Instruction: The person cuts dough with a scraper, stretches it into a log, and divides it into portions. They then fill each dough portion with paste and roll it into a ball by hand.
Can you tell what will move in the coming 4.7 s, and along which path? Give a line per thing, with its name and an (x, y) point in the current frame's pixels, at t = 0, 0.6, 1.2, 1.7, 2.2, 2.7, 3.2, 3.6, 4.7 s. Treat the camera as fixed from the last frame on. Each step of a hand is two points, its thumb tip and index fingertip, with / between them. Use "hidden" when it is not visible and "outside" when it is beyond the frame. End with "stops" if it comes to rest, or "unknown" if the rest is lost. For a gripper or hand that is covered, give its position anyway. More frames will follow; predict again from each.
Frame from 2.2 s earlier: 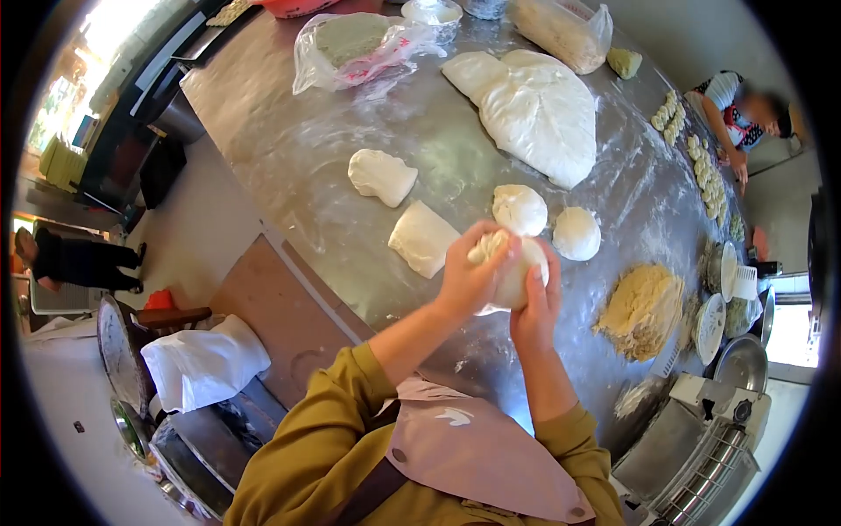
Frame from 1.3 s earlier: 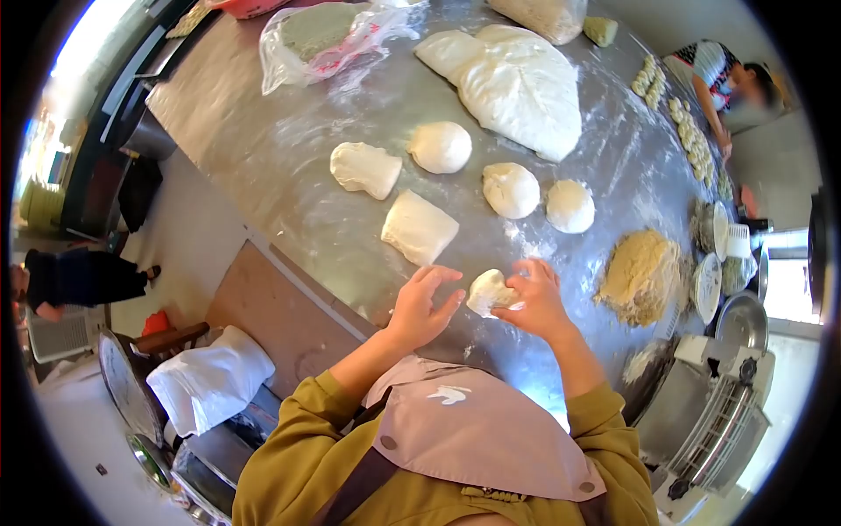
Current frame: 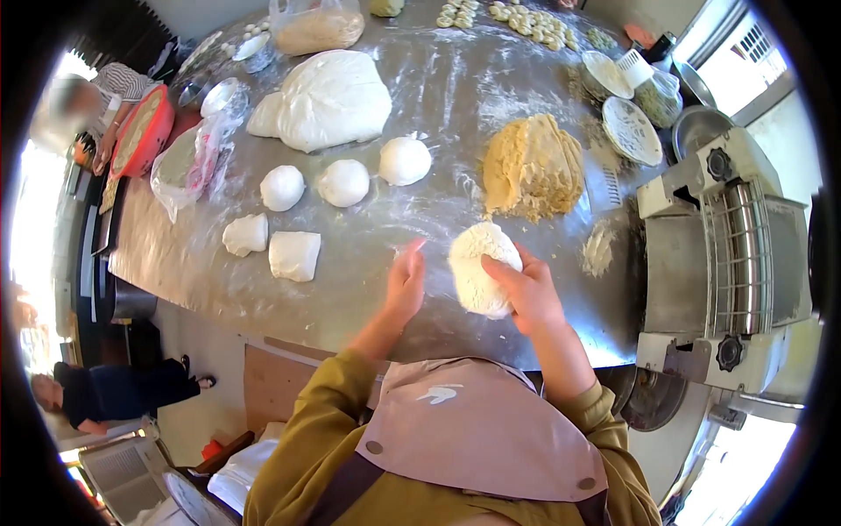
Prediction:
white dough portion: (484, 270) (436, 284) (422, 266) (427, 286) (452, 272) (466, 291) (446, 299) (422, 301) (479, 287)
lump of yellow paste: hidden hidden (488, 211) (511, 214) (486, 239) (470, 287) (447, 299) (424, 298) (479, 288)
left hand: (427, 259)/(429, 243) (404, 257)/(440, 250) (385, 246)/(417, 234) (386, 267)/(422, 253) (405, 248)/(451, 235) (414, 261)/(463, 235) (399, 280)/(434, 253) (370, 288)/(403, 256) (410, 259)/(468, 226)
right hand: (485, 260)/(484, 246) (507, 203)/(525, 180) (482, 220)/(488, 213) (500, 220)/(514, 204) (488, 249)/(501, 225) (512, 283)/(512, 272) (515, 273)/(522, 253) (505, 220)/(513, 202) (470, 344)/(515, 241)

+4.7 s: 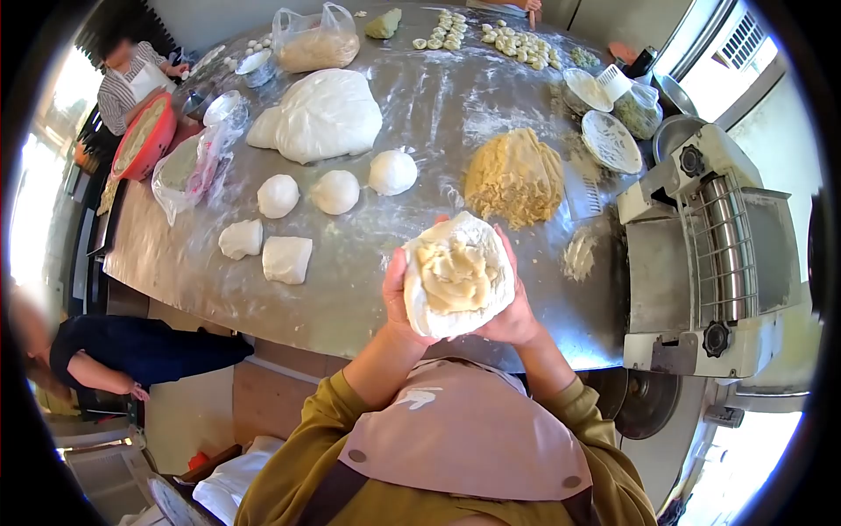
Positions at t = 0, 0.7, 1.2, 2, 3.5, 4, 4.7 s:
white dough portion: (457, 276) (477, 283) (472, 299) (458, 282) (358, 231) stops
white dough portion: (286, 259) (286, 259) (286, 259) (286, 259) (286, 259) (286, 259) (308, 263)
lump of yellow paste: (456, 274) (490, 278) hidden hidden hidden hidden hidden
left hand: (392, 245)/(445, 218) (491, 350)/(461, 237) (491, 334)/(451, 230) (433, 267)/(428, 224) (416, 285)/(407, 244) (403, 317)/(412, 304) (312, 259)/(292, 248)
right hand: (449, 329)/(488, 231) (486, 316)/(506, 242) (481, 263)/(460, 276) (482, 245)/(456, 246) (421, 304)/(429, 267) (457, 298)/(464, 266) (407, 295)/(414, 275)

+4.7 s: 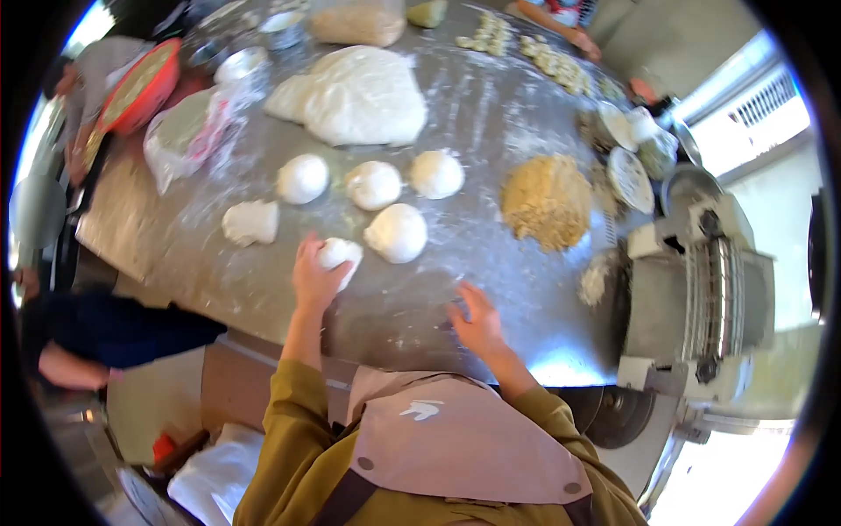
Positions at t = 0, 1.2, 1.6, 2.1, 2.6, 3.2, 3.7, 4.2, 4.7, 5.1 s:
white dough portion: (338, 262) (500, 307) (498, 301) (470, 310) (486, 295) (498, 318) (499, 309) (490, 274) (511, 267) (536, 300)
lump of yellow paste: hidden hidden (566, 235) (556, 241) (531, 258) (517, 312) (509, 300) (494, 267) (513, 260) (544, 296)
left hand: (344, 258)/(323, 243) (478, 274)/(515, 274) (478, 269)/(507, 267) (445, 282)/(477, 274) (458, 271)/(490, 265) (481, 273)/(512, 285) (478, 269)/(512, 277) (458, 247)/(491, 244) (462, 237)/(514, 228) (533, 277)/(535, 265)
right hand: (450, 309)/(459, 289) (592, 234)/(600, 229) (563, 236)/(570, 232) (545, 239)/(564, 235) (541, 258)/(533, 248) (534, 327)/(543, 295) (523, 319)/(527, 303) (561, 198)/(570, 184) (539, 306)/(550, 233) (539, 350)/(556, 256)

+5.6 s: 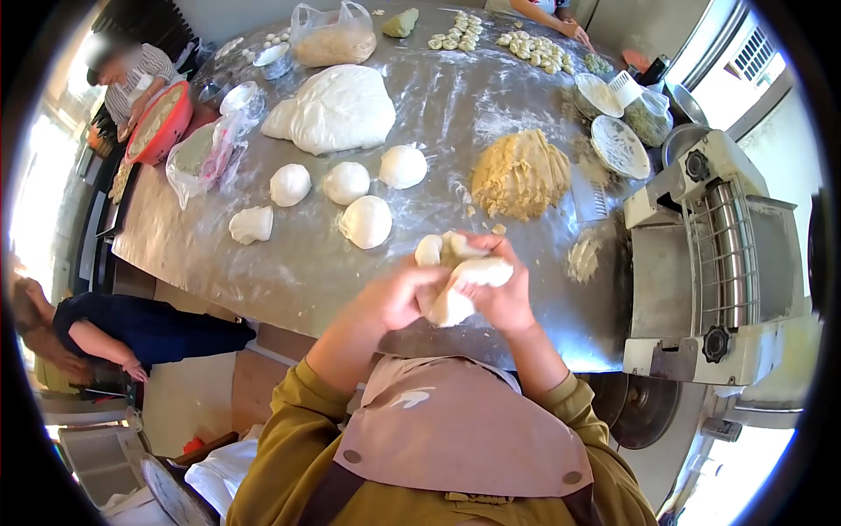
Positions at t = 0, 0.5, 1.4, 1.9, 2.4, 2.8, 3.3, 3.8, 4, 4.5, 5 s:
white dough portion: (459, 276) (474, 286) (464, 265) (440, 271) (326, 254) (300, 228) stops
white dough portion: (251, 225) (251, 225) (251, 225) (251, 225) (251, 225) (252, 222) (262, 252) (447, 289) (516, 306) (506, 306) (506, 306)
left hand: (448, 271)/(460, 239) (469, 291)/(456, 264) (447, 249)/(432, 265) (411, 283)/(400, 241) (290, 256)/(270, 229) (251, 222)/(219, 225) (253, 245)/(244, 236) (375, 297)/(364, 250) (424, 316)/(416, 272) (455, 236)/(433, 204) (452, 278)/(431, 246)
right hand: (452, 281)/(472, 245) (545, 257)/(487, 249) (523, 208)/(468, 198) (450, 247)/(423, 246) (308, 241)/(311, 227) (356, 228)/(362, 222) (346, 255)/(348, 256) (443, 276)/(443, 275) (526, 304)/(545, 297) (586, 278)/(606, 271) (563, 236)/(584, 224)

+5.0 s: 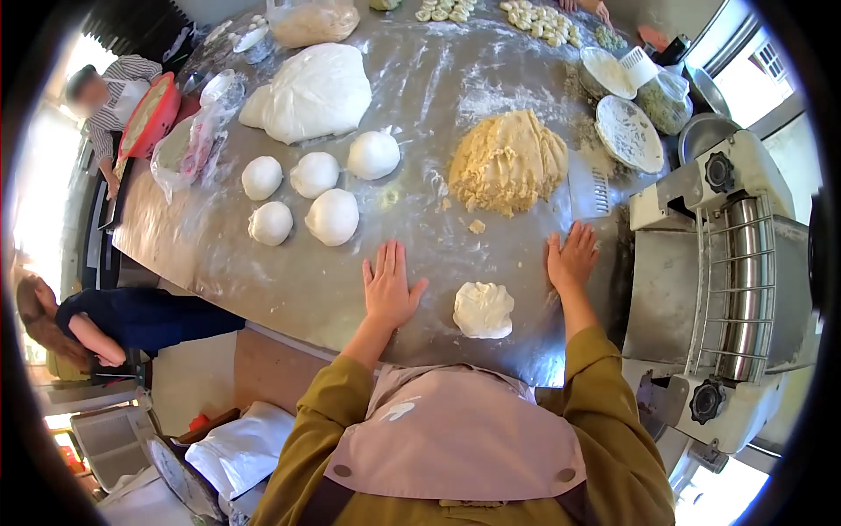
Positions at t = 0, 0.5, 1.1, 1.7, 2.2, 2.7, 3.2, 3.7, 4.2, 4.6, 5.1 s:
white dough portion: (484, 310) (484, 310) (478, 317) (399, 283) (376, 288) (366, 298) (364, 297) (371, 299) (358, 311) (363, 316) (366, 323)
lump of yellow paste: hidden hidden hidden hidden hidden (465, 202) (468, 213) (447, 228) (506, 263) hidden hidden
left hand: (420, 280)/(397, 245) (412, 202)/(466, 197) (464, 334)/(467, 298) (355, 252)/(394, 242) (329, 247)/(371, 241) (317, 257)/(365, 252) (311, 260)/(360, 252) (317, 260)/(368, 256) (309, 277)/(357, 270) (311, 282)/(361, 274) (320, 293)/(370, 285)
right hand: (554, 236)/(580, 222) (433, 268)/(444, 228) (464, 338)/(489, 306) (413, 289)/(429, 268) (438, 174)/(451, 157) (452, 223)/(453, 210) (460, 213)/(485, 201) (432, 240)/(437, 238) (504, 257)/(514, 246) (457, 285)/(460, 279) (468, 301)/(475, 293)

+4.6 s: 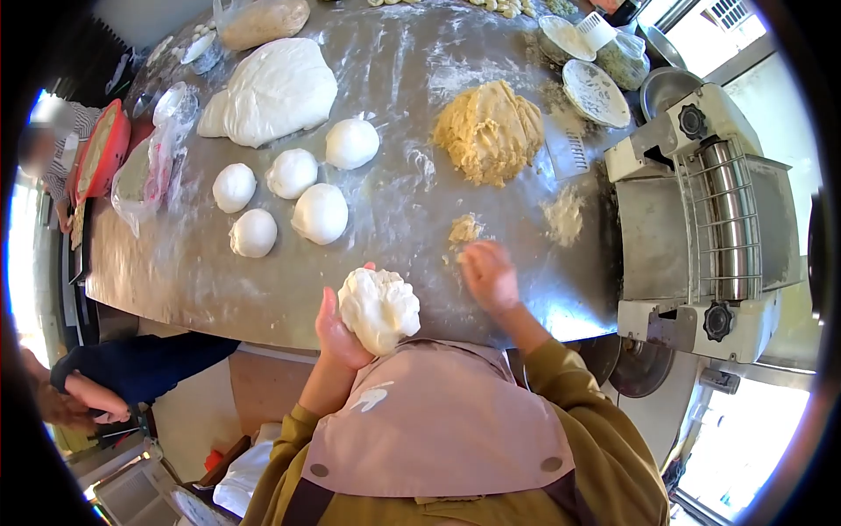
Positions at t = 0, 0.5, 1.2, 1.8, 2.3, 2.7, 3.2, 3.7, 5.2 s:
white dough portion: (378, 309) (390, 318) (430, 313) (422, 284) (383, 282) (373, 269) (381, 267) (386, 283) (428, 273)
lump of yellow paste: hidden hidden (563, 296) (431, 287) (375, 281) (365, 267) (373, 266) (377, 281) (418, 270)
left hand: (323, 285)/(373, 265) (335, 295)/(384, 275) (386, 281)/(434, 270) (403, 254)/(432, 247) (357, 280)/(381, 259) (341, 266)/(368, 248) (344, 262)/(378, 244) (346, 278)/(382, 253) (444, 328)/(405, 230)
right hand: (465, 259)/(468, 252) (477, 274)/(483, 264) (561, 285)/(565, 280) (467, 268)/(437, 247) (442, 217)/(442, 205) (468, 128)/(471, 111) (480, 145)/(491, 118) (514, 114)/(493, 120) (426, 311)/(432, 225)

